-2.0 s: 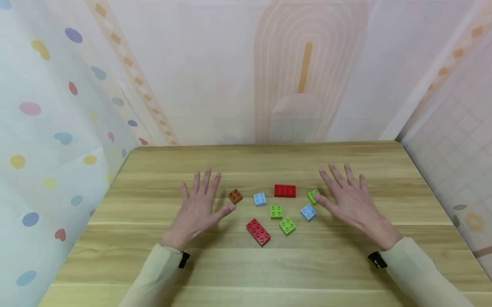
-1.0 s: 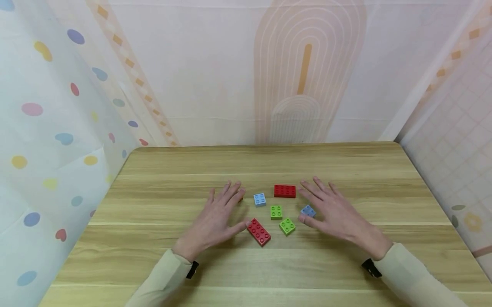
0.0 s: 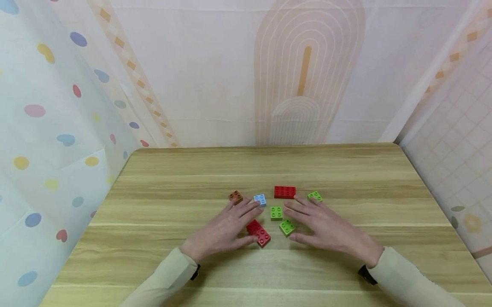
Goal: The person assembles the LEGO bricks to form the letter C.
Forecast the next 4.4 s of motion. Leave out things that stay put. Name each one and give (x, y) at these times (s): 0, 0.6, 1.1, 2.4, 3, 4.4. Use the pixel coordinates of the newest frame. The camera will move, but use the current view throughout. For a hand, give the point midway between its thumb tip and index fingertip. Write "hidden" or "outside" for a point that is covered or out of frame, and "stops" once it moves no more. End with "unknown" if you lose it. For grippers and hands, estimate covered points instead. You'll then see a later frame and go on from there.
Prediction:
long red brick: (259, 234) (260, 235) (260, 236) (270, 235) stops
left hand: (249, 222) (250, 229) (246, 231) (256, 235) (257, 235) (253, 234)
right hand: (275, 222) (273, 231) (277, 229) (274, 228) (269, 230) (268, 234)

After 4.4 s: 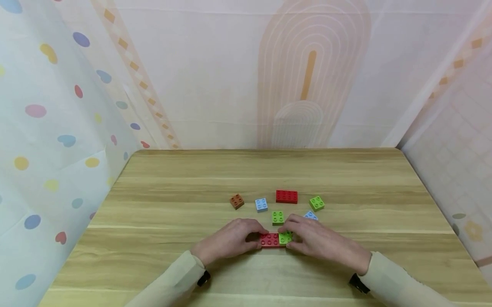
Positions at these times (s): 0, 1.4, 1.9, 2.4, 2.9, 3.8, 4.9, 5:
long red brick: (271, 240) (282, 240) stops
square green brick: (285, 238) (296, 236) stops
square green brick: (278, 217) (278, 217) (278, 217) (278, 217) (275, 219) (272, 223) (272, 236) (272, 236)
left hand: (254, 238) (261, 222) (268, 213) (268, 215) (265, 215) (261, 220) (263, 234) (263, 234)
right hand: (270, 238) (279, 236) stops

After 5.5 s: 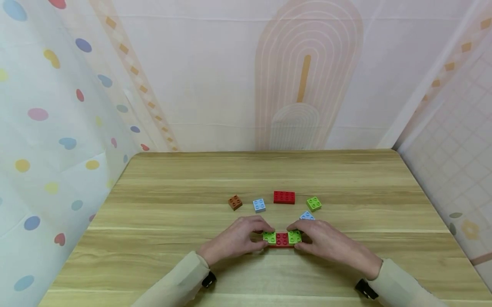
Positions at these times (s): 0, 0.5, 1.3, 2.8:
right hand: (278, 238) (278, 237) (278, 235) (299, 202)

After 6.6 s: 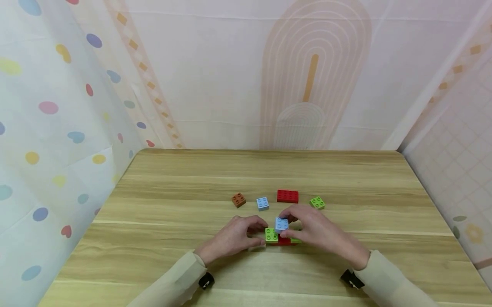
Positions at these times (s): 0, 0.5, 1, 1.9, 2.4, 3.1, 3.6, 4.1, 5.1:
square green brick: (296, 240) (294, 230) hidden hidden hidden hidden (293, 231) stops
square light blue brick: (282, 224) (276, 228) (273, 229) stops
left hand: (256, 234) (256, 235) (257, 234) (257, 234) (258, 233) (259, 232) (258, 232) (250, 217) (231, 196)
right hand: (268, 226) (263, 230) stops

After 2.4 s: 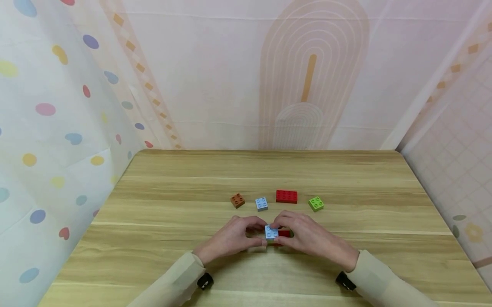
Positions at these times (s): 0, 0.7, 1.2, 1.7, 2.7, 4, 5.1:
square brown brick: (238, 200) (238, 200) (238, 200) (238, 200) (238, 200) (238, 201) (248, 205)
left hand: (257, 233) (257, 233) (257, 233) (249, 218) (230, 197) (227, 200) (237, 204)

